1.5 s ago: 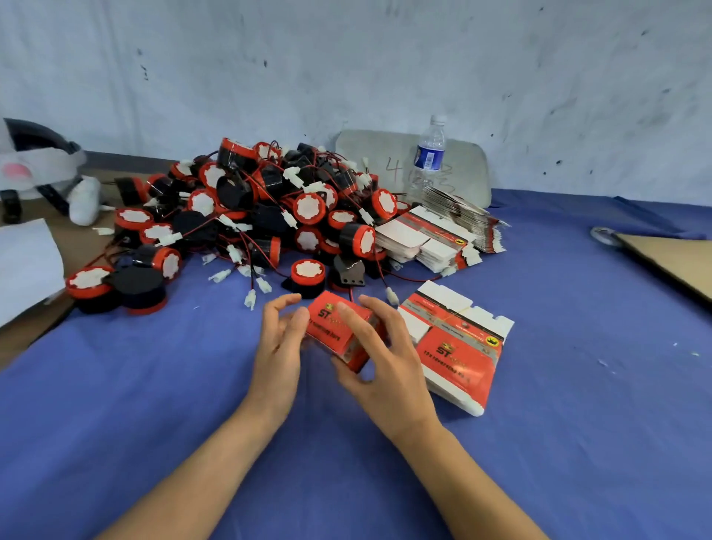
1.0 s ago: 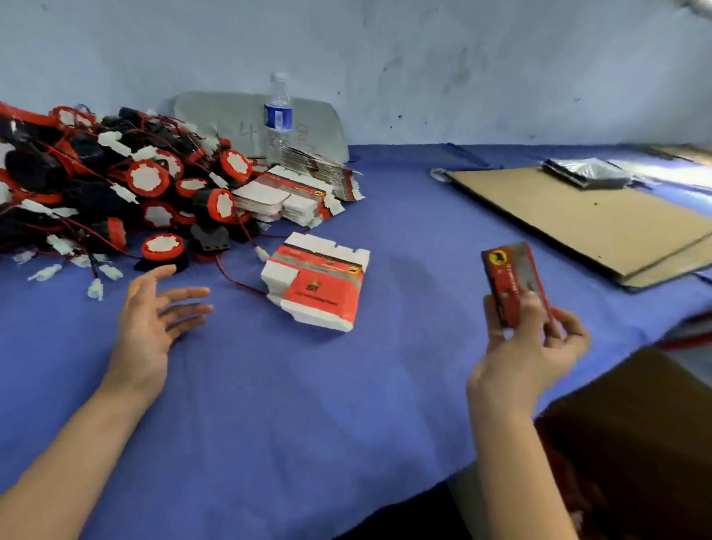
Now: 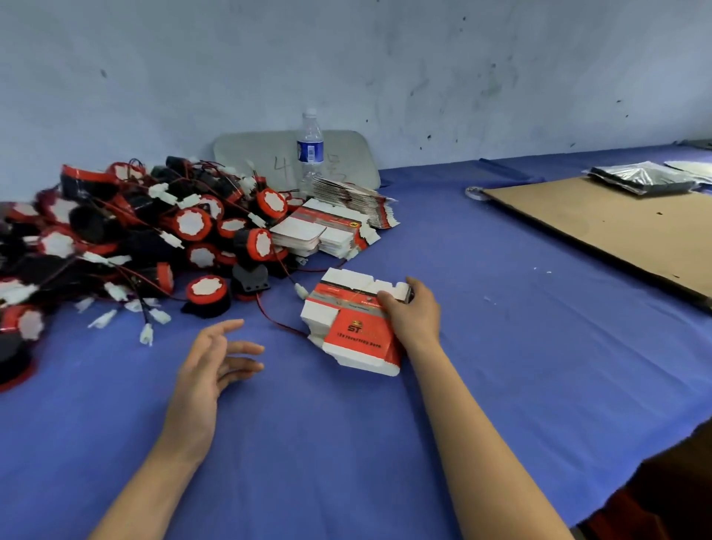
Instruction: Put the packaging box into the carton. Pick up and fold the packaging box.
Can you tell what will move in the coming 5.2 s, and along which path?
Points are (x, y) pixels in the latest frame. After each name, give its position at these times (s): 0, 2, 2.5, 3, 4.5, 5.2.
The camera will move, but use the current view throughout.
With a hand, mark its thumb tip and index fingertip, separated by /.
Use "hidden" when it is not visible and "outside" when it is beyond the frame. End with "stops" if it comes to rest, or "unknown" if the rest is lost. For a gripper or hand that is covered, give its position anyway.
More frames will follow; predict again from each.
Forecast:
red and white folding packaging box: (356, 315) (398, 301) (410, 352) (364, 288) (270, 307) (252, 320)
banded stack of flat red boxes: (354, 322) hidden (371, 325) (387, 381) (405, 313) (405, 313)
left hand: (220, 332)/(244, 322) (405, 350)/(407, 345) (352, 360)/(388, 367) (317, 298)/(332, 276) (260, 326)/(221, 296) (246, 321)/(273, 302)

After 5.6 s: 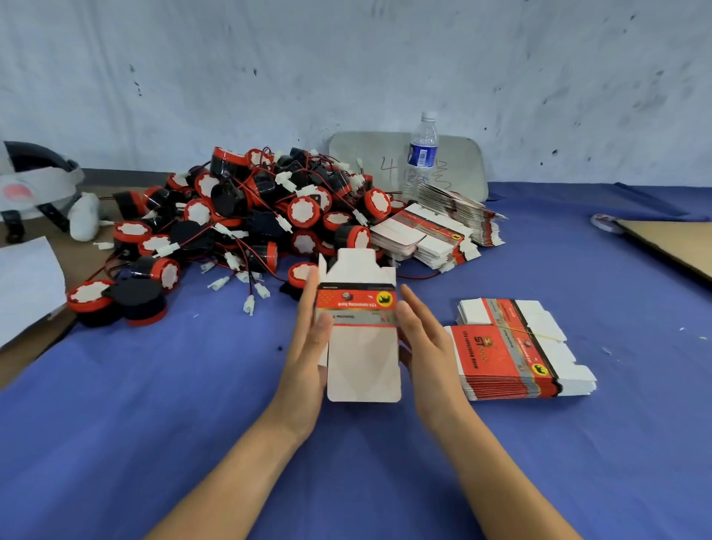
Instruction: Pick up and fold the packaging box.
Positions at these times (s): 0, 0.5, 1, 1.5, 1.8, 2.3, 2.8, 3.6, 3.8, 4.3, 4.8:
red and white folding packaging box: (359, 321) (369, 326) (358, 312) (383, 336) (367, 318) (381, 343) (377, 343) (375, 345) (374, 350) (369, 350) (381, 340)
left hand: (336, 304)/(321, 263) (350, 322)/(322, 268) (376, 335)/(334, 270) (396, 361)/(329, 272) (399, 355)/(315, 268) (366, 333)/(339, 278) (368, 331)/(353, 302) (345, 333)/(339, 301) (355, 343)/(350, 302) (344, 331)/(330, 268) (375, 336)/(361, 299)
right hand: (394, 309)/(395, 280) (393, 301)/(394, 273) (361, 329)/(387, 271) (396, 304)/(375, 296) (393, 296)/(390, 275) (440, 299)/(394, 274) (411, 296)/(397, 267) (404, 306)/(396, 289) (404, 326)/(401, 288) (387, 311)/(363, 317) (424, 298)/(389, 304)

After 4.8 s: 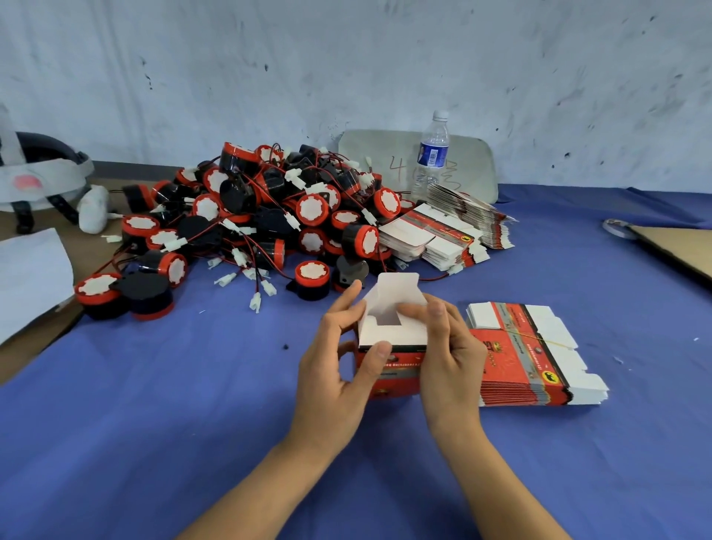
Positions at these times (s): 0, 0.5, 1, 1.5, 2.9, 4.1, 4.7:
red and white folding packaging box: (390, 343) (393, 348) (376, 330) (380, 336) (388, 349) (400, 353) (362, 327)
left hand: (385, 339)/(370, 300) (393, 343)/(397, 328) (373, 333)/(379, 307) (404, 370)/(401, 332) (414, 391)/(377, 277) (421, 399)/(369, 268) (376, 359)/(320, 267)
right hand: (435, 301)/(399, 306) (423, 316)/(406, 307) (408, 319)/(397, 291) (405, 311)/(389, 299) (384, 331)/(384, 282) (414, 346)/(383, 283) (362, 373)/(323, 309)

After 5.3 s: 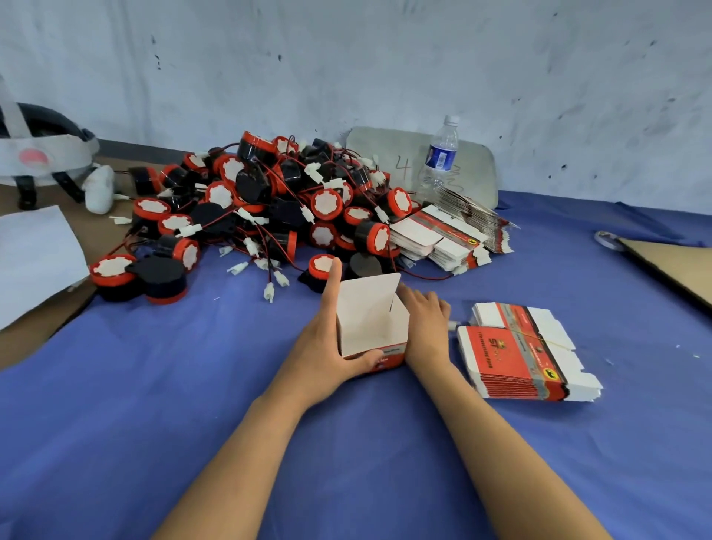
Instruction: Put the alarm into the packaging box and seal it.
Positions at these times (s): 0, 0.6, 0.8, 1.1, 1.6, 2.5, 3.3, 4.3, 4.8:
red and white folding packaging box: (374, 332) (385, 336) (392, 338) (397, 346) (398, 345) (387, 329) (385, 329) (373, 328) (376, 325)
red and black wired alarm: (365, 268) (465, 274) (426, 286) (373, 311) (394, 322) (384, 340) (383, 332) (367, 325) (369, 325)
left hand: (395, 355)/(339, 256) (410, 368)/(341, 262) (414, 346)/(342, 247) (398, 321)/(346, 255) (406, 340)/(355, 254) (396, 360)/(398, 299) (391, 360)/(397, 335) (371, 354)/(387, 321) (373, 357)/(387, 313)
right hand: (394, 308)/(398, 281) (521, 292)/(507, 299) (478, 293)/(470, 304) (424, 299)/(422, 292) (358, 343)/(386, 276) (375, 326)/(368, 342) (445, 338)/(409, 326) (402, 311)/(402, 304) (404, 331)/(393, 309)

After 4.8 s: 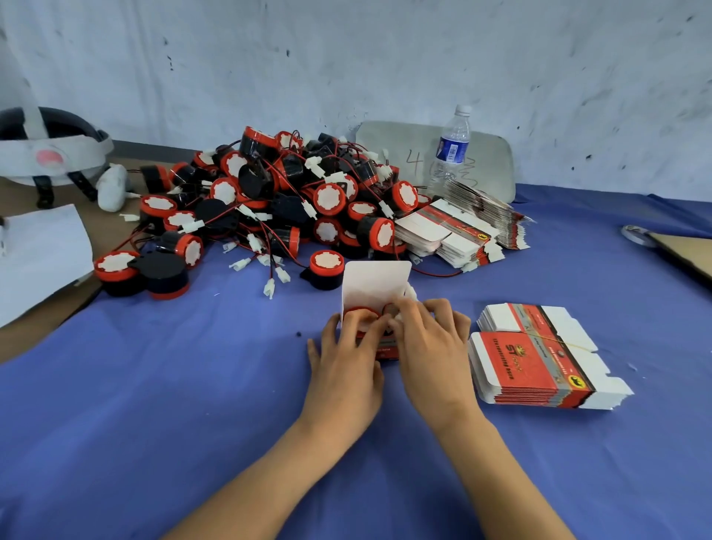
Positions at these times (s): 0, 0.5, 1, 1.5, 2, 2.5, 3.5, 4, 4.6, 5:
red and white folding packaging box: (376, 323) (378, 324) (392, 321) (380, 325) (388, 327) (383, 329) (378, 326) (384, 332) stops
red and black wired alarm: (365, 323) (369, 325) (382, 324) (381, 322) (383, 324) (379, 323) hidden hidden hidden hidden
left hand: (371, 356)/(387, 310) (376, 357)/(391, 323) (383, 339)/(389, 282) (378, 333)/(378, 307) (376, 335)/(377, 311) (373, 331)/(380, 307) (371, 334)/(387, 321) (387, 343)/(394, 337) (358, 319)/(360, 316) (355, 320)/(364, 314)
right hand: (404, 329)/(392, 307) (399, 315)/(408, 319) (406, 314)/(433, 244) (407, 296)/(402, 275) (397, 323)/(397, 281) (399, 317)/(395, 290) (388, 324)/(382, 295) (392, 306)/(389, 294) (383, 319)/(375, 297) (376, 327)/(369, 307)

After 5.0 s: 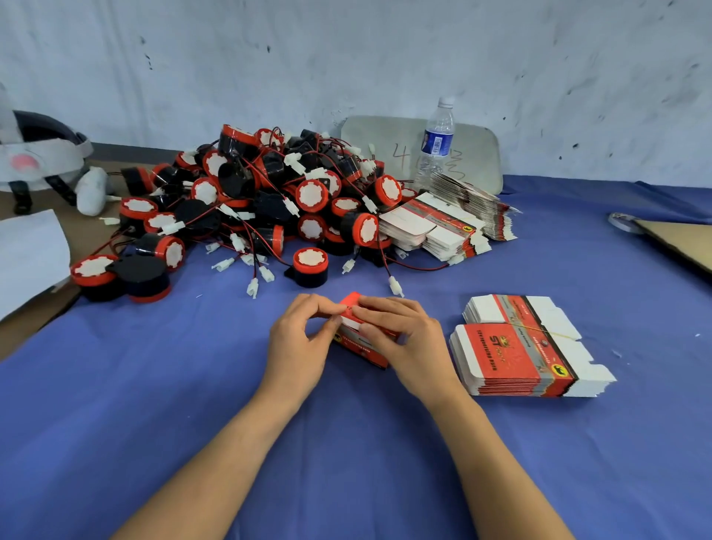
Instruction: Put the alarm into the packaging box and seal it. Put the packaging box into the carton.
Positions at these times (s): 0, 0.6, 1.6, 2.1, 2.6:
left hand: (337, 317)/(346, 311) (333, 321)/(340, 318) (364, 337)/(368, 333) (363, 335)/(377, 308) (368, 340)/(373, 299)
right hand: (359, 324)/(350, 304) (357, 345)/(346, 303) (380, 341)/(365, 296) (371, 332)/(364, 290) (375, 317)/(384, 278)

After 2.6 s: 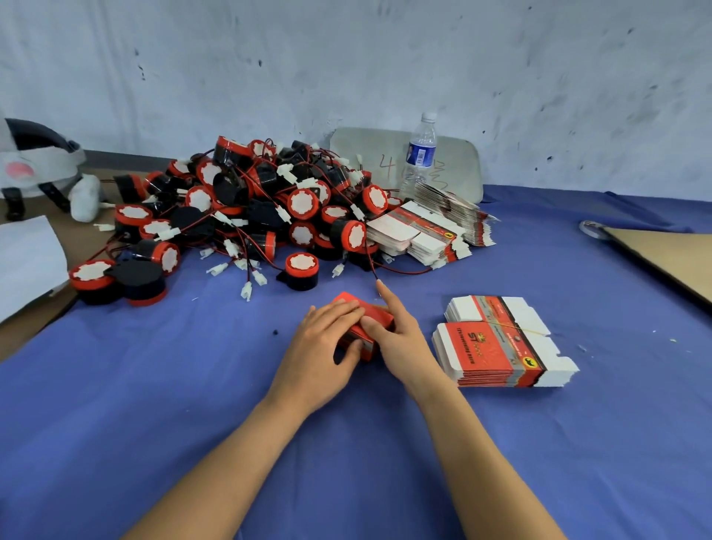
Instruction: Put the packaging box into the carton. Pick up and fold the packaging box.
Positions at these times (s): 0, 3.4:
banded stack of flat red boxes: (500, 342) (516, 351)
left hand: (357, 338)/(362, 300) (514, 324)/(490, 337)
right hand: (364, 317)/(372, 280) (489, 361)/(472, 362)

